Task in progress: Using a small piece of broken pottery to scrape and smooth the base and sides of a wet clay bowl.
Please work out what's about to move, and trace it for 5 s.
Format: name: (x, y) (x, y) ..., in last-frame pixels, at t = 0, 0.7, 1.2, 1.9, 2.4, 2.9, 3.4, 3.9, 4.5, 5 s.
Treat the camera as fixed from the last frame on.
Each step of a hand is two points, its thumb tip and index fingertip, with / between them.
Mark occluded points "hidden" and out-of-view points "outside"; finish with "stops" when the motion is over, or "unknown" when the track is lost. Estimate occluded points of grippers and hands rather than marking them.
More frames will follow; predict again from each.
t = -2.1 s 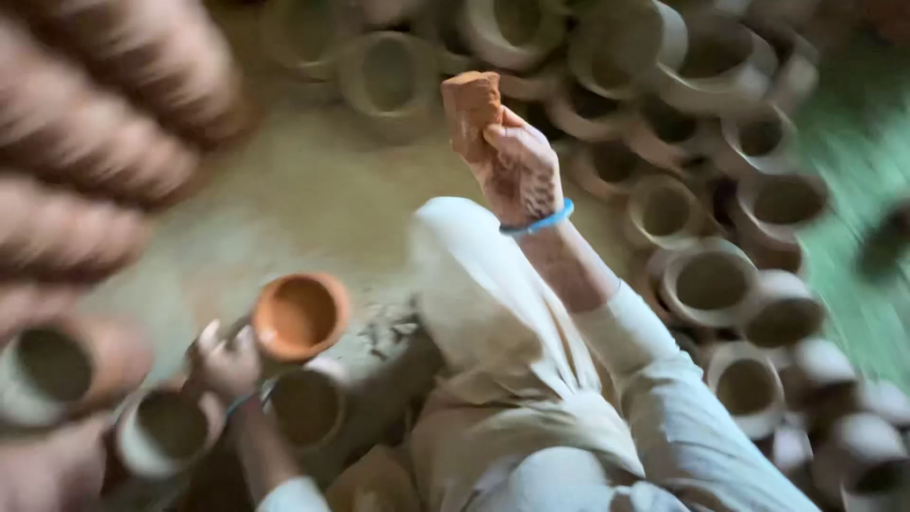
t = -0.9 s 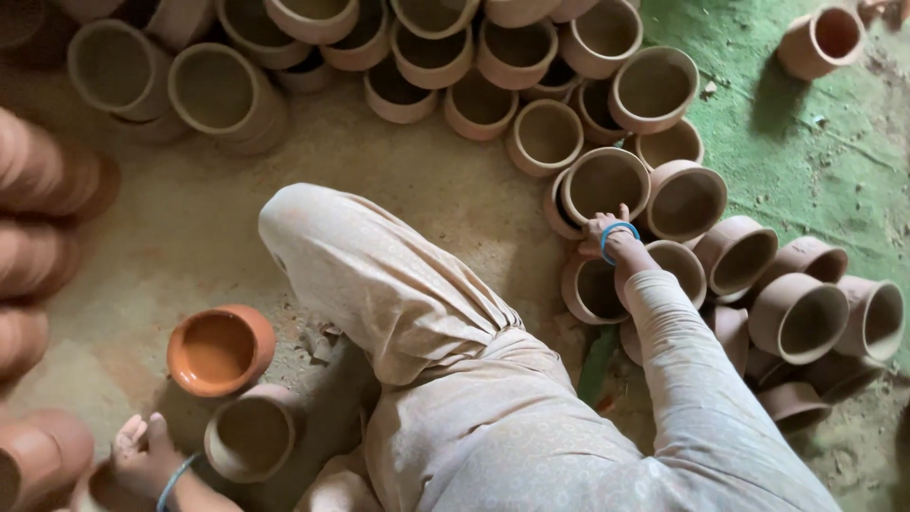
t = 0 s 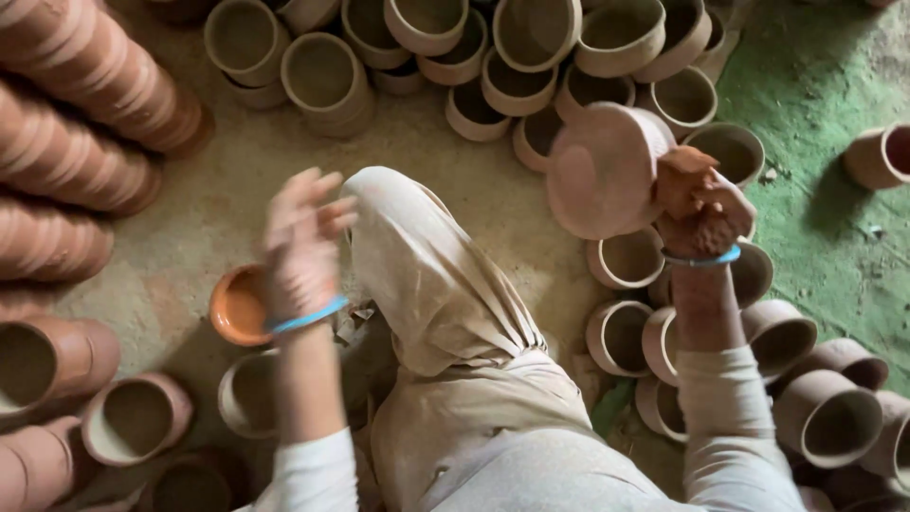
orange clay-soaked sponge: (685, 179) (685, 203) (388, 285) (238, 423) (228, 376) (245, 459) (215, 401) (203, 386) (239, 347) (288, 458)
shallow clay bowl: (607, 171) (478, 330) (297, 365) (249, 394) (248, 400) (246, 400) (251, 411) (254, 405) (243, 422) (239, 404)
left hand: (298, 217)/(308, 177) (448, 212)/(477, 215) (232, 386)/(241, 364) (196, 438)/(208, 410) (207, 438)/(213, 415) (203, 443)/(211, 421) (213, 437)/(224, 423) (224, 429)/(229, 417) (230, 434)/(224, 417) (206, 441)/(203, 417)
right hand: (704, 188)/(682, 155) (581, 227)/(580, 200) (398, 297)/(383, 284) (269, 423)/(228, 425) (254, 382)/(228, 377) (295, 453)/(241, 482) (250, 396)/(202, 407) (231, 390)/(197, 380) (255, 355)/(231, 347) (331, 446)/(294, 471)

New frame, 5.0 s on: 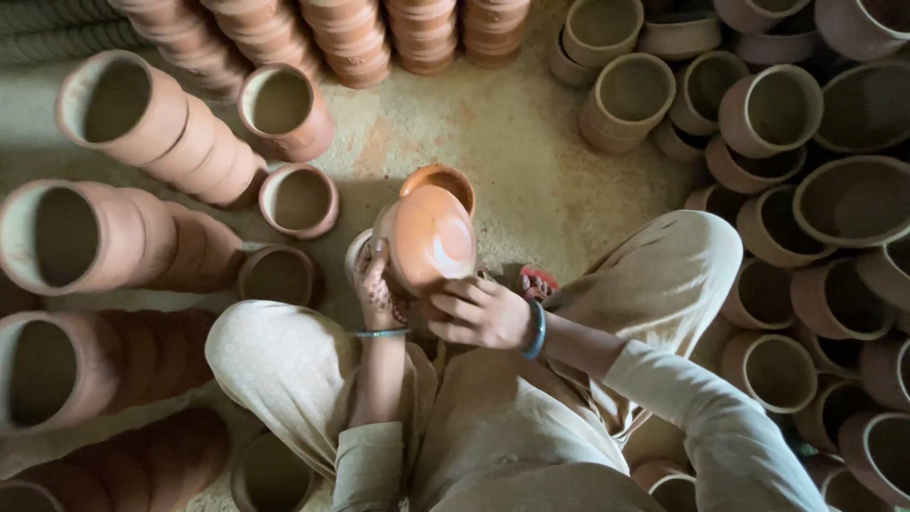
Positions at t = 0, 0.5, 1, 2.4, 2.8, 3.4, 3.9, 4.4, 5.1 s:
orange clay-soaked sponge: (431, 306) (404, 226) (466, 218) (422, 216) (430, 284) (434, 195) (434, 209) (422, 186) (400, 223)
shallow clay bowl: (428, 242) (427, 247) (409, 232) (420, 257) (374, 240) (325, 239) (364, 238) (372, 243) (397, 258)
left hand: (385, 244)/(390, 228) (384, 245)/(393, 230) (345, 247)/(361, 223) (356, 265)/(370, 242) (330, 248)/(347, 224) (295, 251)/(293, 232) (355, 240)/(347, 236) (366, 239)/(359, 243) (345, 236)/(381, 223)
right hand: (460, 328)/(430, 318) (421, 255)/(396, 233) (468, 235)/(465, 208) (440, 247)/(411, 221) (455, 295)/(442, 278) (431, 207)/(423, 194) (431, 219)/(425, 205) (425, 198)/(417, 189) (408, 234)/(408, 216)

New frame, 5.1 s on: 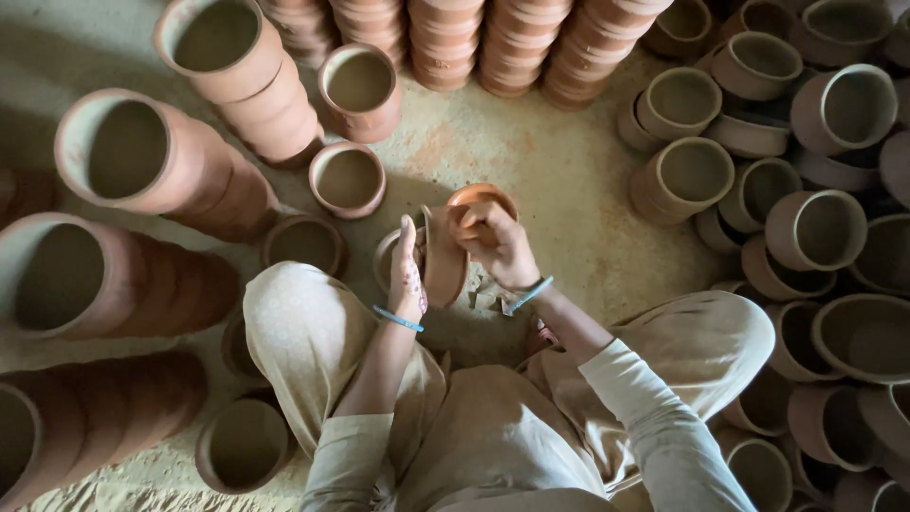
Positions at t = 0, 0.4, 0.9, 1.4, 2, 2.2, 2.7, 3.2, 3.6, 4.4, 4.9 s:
orange clay-soaked sponge: (464, 225) (475, 205) (465, 260) (470, 267) (494, 228) (475, 284) (479, 279) (485, 273) (500, 233) (470, 302) (489, 274)
shallow clay bowl: (444, 256) (455, 256) (457, 274) (463, 278) (470, 267) (473, 274) (473, 274) (476, 272) (476, 271) (468, 277) (464, 279)
left hand: (404, 221)/(437, 219) (410, 227)/(452, 232) (404, 231)/(460, 237) (406, 235)/(465, 244) (422, 243)/(471, 251) (418, 234)/(476, 246) (427, 238)/(482, 253) (429, 237)/(482, 256) (428, 240)/(473, 262) (420, 233)/(478, 246) (419, 233)/(474, 247)
right hand: (467, 237)/(474, 220) (474, 217)/(485, 197) (476, 279)/(461, 258) (479, 289)/(457, 270) (496, 263)/(481, 239) (493, 297)/(463, 281) (490, 301)/(470, 276) (495, 289)/(477, 271) (497, 256)/(487, 231) (489, 317)/(464, 299) (496, 293)/(481, 271)

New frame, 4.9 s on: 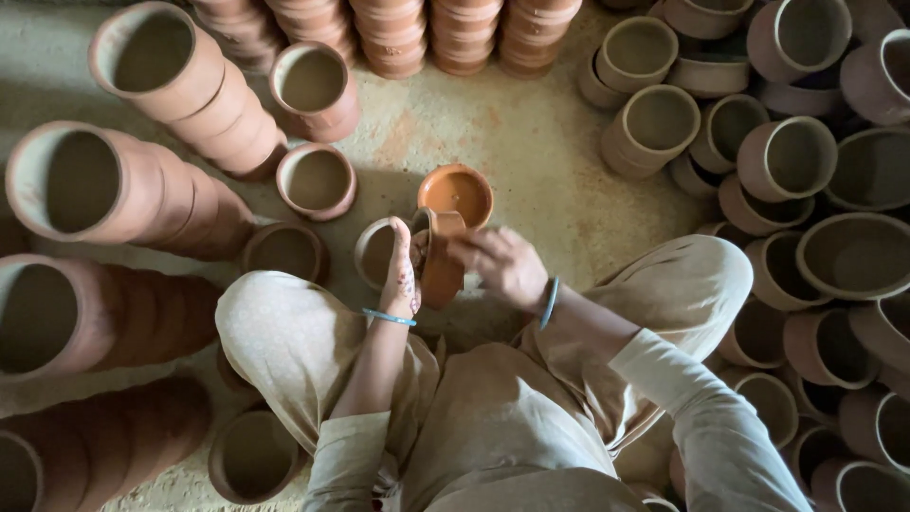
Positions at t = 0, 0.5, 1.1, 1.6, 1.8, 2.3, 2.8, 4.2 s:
orange clay-soaked sponge: (461, 249) (478, 234) (462, 216) (465, 210) (449, 286) (445, 287) (447, 287) (472, 199)
left hand: (388, 220)/(448, 225) (383, 217)/(447, 224) (395, 234)/(447, 244) (393, 230)/(442, 244) (385, 221)/(449, 224) (382, 223)/(447, 225) (384, 223)/(446, 224) (387, 240)/(439, 235)
right hand: (472, 266)/(451, 246) (490, 263)/(468, 231) (470, 236)/(448, 215) (467, 234)/(451, 214) (473, 294)/(439, 285) (462, 297)/(430, 294) (460, 294)/(431, 287) (474, 211)/(460, 190)

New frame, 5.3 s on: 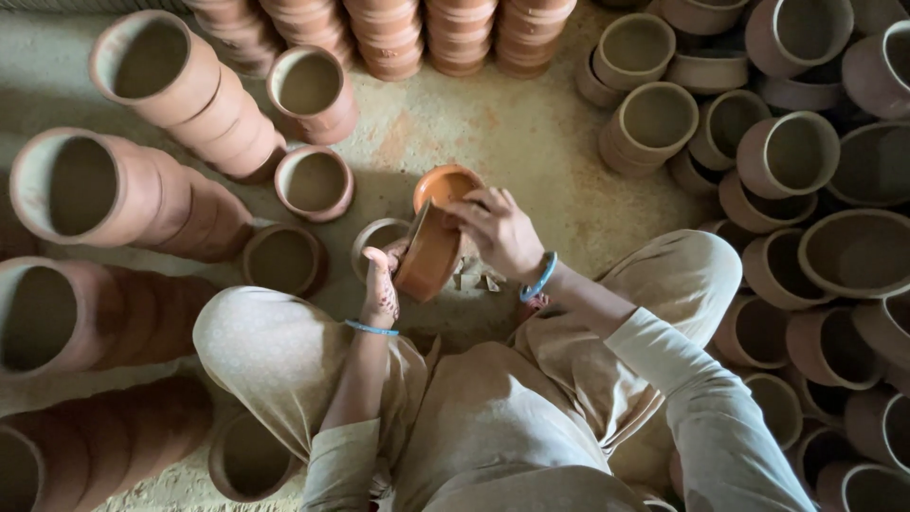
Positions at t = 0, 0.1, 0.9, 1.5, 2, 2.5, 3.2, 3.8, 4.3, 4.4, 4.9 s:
orange clay-soaked sponge: (458, 213) (456, 227) (431, 289) (481, 199) (432, 289) (446, 259) (423, 203) (331, 269) (370, 224) (349, 256) (356, 206)
shallow clay bowl: (428, 252) (426, 252) (430, 245) (431, 237) (382, 232) (365, 226) (376, 246) (363, 253) stops
left hand: (366, 251)/(421, 240) (368, 250)/(418, 241) (369, 251)/(423, 243) (335, 247)/(402, 235) (350, 196)/(360, 191) (363, 224)/(359, 229) (405, 273)/(395, 260) (227, 217)/(225, 195) (224, 207)/(224, 184) stops
right hand: (467, 229)/(450, 208) (464, 238)/(443, 218) (459, 314)/(424, 298) (480, 203)/(478, 188) (442, 314)/(422, 302) (454, 269)/(439, 252) (417, 211)/(415, 187) (337, 279)/(324, 262) (382, 239)/(359, 235) (361, 267)/(342, 266) (353, 226)/(338, 223)

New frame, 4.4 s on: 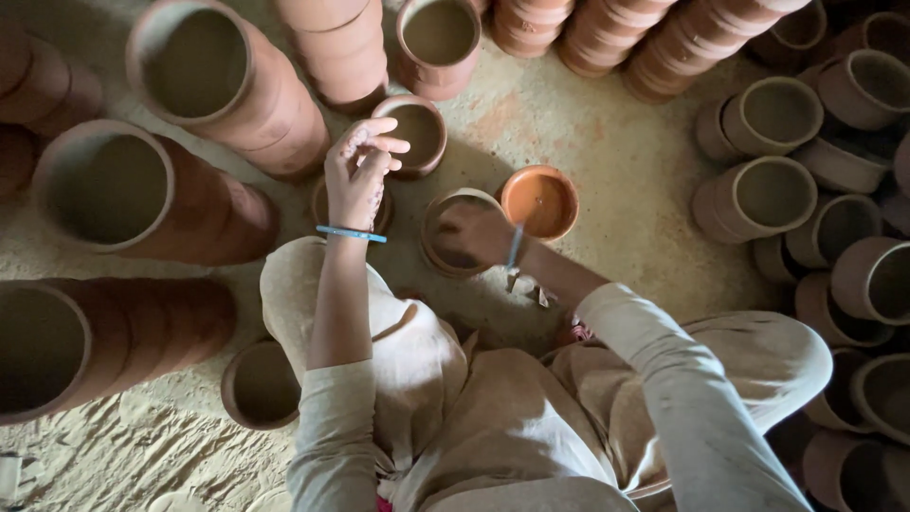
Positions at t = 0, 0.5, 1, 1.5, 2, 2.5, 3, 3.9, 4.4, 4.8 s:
orange clay-soaked sponge: (452, 230) (471, 182) (472, 267) (456, 189) (488, 282) (663, 209) (679, 217) (656, 203) (671, 194) outside
shallow clay bowl: (464, 233) (464, 233) (464, 233) (464, 233) (464, 233) (468, 232) (470, 233) (419, 107) (419, 123) (455, 121)
left hand: (385, 142)/(392, 122) (383, 147)/(392, 121) (386, 145)/(393, 117) (387, 150)/(394, 123) (413, 153)/(420, 131) (501, 265)/(488, 232) (500, 260)/(496, 259) (442, 132)/(439, 125) (443, 152)/(439, 145) (494, 133)/(482, 104)
right hand: (460, 245)/(442, 237) (460, 200)/(447, 191) (478, 282)/(463, 268) (453, 202)/(441, 190) (484, 284)/(494, 264) (662, 223)/(681, 195) (691, 233)/(705, 203) (669, 217)/(686, 190) (679, 211)/(691, 180) outside

